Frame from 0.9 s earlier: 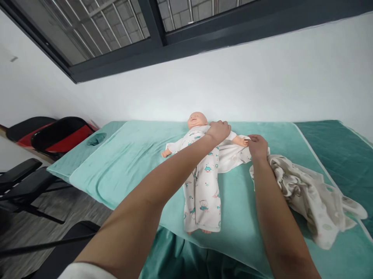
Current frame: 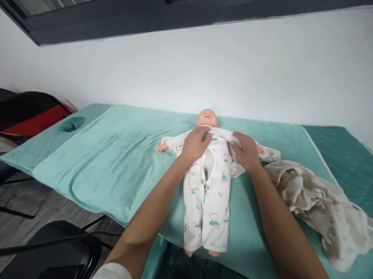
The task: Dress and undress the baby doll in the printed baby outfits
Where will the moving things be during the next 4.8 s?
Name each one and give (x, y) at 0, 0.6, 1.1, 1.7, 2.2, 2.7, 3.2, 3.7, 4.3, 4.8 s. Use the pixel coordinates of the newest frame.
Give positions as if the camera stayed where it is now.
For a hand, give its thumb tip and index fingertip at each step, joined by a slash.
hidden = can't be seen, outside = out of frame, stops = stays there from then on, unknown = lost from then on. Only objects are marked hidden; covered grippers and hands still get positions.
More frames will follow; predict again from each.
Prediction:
white baby pants with teal print: (207, 194) (206, 190) (208, 196) (206, 190) (204, 187) (205, 190) (202, 193) (203, 176) (203, 182) (201, 189)
left hand: (210, 135)/(212, 131) (199, 148)/(196, 136) (198, 148)/(192, 149) (188, 147)/(187, 146) (190, 147)/(188, 147) (190, 164)/(185, 167) (188, 162)/(187, 159) (192, 147)/(191, 146) (192, 166)/(188, 170) (190, 173)/(187, 177)
right hand: (231, 143)/(231, 136) (205, 143)/(210, 131) (200, 151)/(210, 151) (220, 161)/(235, 170) (216, 163)/(225, 163) (223, 160)/(226, 162) (216, 180)/(224, 184) (212, 164)/(223, 165) (218, 162)/(223, 166) (203, 214)/(217, 181)

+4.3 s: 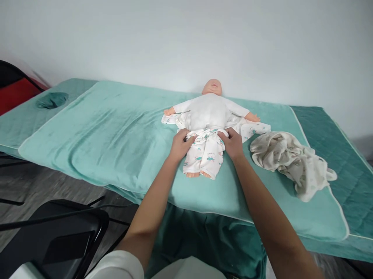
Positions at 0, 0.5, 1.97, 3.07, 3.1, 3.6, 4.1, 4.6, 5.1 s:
baby doll: (209, 116) (209, 116) (209, 116) (209, 116) (209, 116) (209, 116) (209, 116) (207, 117) (149, 98)
white baby pants with teal print: (204, 152) (203, 159) hidden outside outside (123, 180) (166, 156) (152, 141) (152, 141)
right hand: (218, 132)/(222, 137) (207, 172)/(217, 149) unknown

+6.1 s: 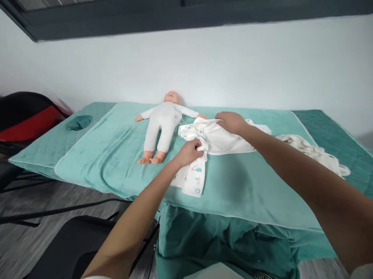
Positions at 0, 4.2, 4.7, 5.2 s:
white baby pants with teal print: (192, 169) (117, 246) stops
right hand: (218, 121)/(215, 120) (217, 162)/(213, 164) stops

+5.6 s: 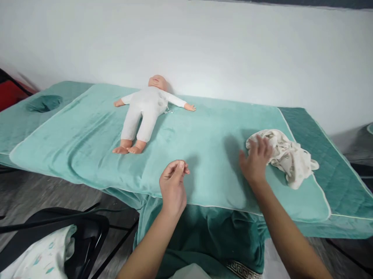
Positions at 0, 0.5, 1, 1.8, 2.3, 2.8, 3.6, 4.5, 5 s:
cream baby shirt: (273, 146) (264, 145) (261, 143) (203, 150) (202, 149) (208, 146) (215, 150) (245, 191) (249, 220)
cream baby pants: (297, 163) (302, 166) (299, 160) (229, 134) (243, 136) (261, 146) (297, 164) (295, 170) (295, 170)
left hand: (183, 162)/(184, 165) (206, 155)/(204, 157) (209, 156)/(208, 157) (192, 139)/(198, 137) (179, 140)/(191, 135) (180, 138)/(192, 133) (183, 138)/(194, 134) (214, 147)/(215, 136) (208, 139)/(208, 126)
right hand: (241, 151)/(247, 140) (263, 148)/(275, 140) (265, 144)/(271, 137) (227, 136)/(225, 127) (244, 137)/(243, 135) unknown

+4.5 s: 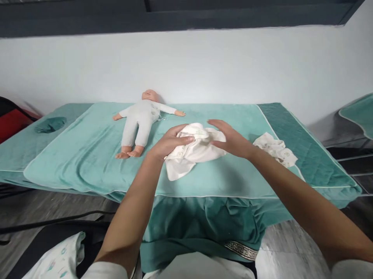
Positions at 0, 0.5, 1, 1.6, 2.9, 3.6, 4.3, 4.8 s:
cream baby shirt: (194, 149) (195, 150) (199, 140) (198, 147) (198, 133) (194, 133) (193, 134) (195, 130)
left hand: (192, 137)/(194, 130) (186, 132)/(184, 122) (167, 121)/(174, 118) (180, 130)/(179, 125) (191, 127)/(187, 122) (166, 132)/(158, 126) (166, 144)/(167, 142) (176, 141)/(178, 140)
right hand: (213, 142)/(207, 127) (198, 115)/(194, 117) (249, 125)/(243, 125) (215, 136)/(213, 129) (204, 126)/(207, 121) (206, 155)/(204, 145) (192, 152)/(194, 144) (183, 120)/(183, 120)

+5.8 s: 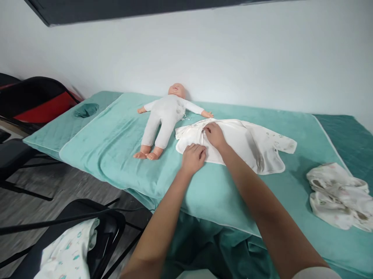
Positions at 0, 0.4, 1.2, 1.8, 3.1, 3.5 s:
cream baby shirt: (233, 144) (225, 145) stops
left hand: (204, 151)/(205, 152) (203, 152)/(204, 155) (202, 146)/(205, 143) (202, 133)/(202, 126) (153, 109)/(162, 119) (154, 107)/(164, 115)
right hand: (203, 128)/(203, 128) (229, 132)/(230, 125) (235, 155)/(239, 145) (236, 168)/(238, 157) (178, 94)/(190, 95) (179, 85)/(192, 86)

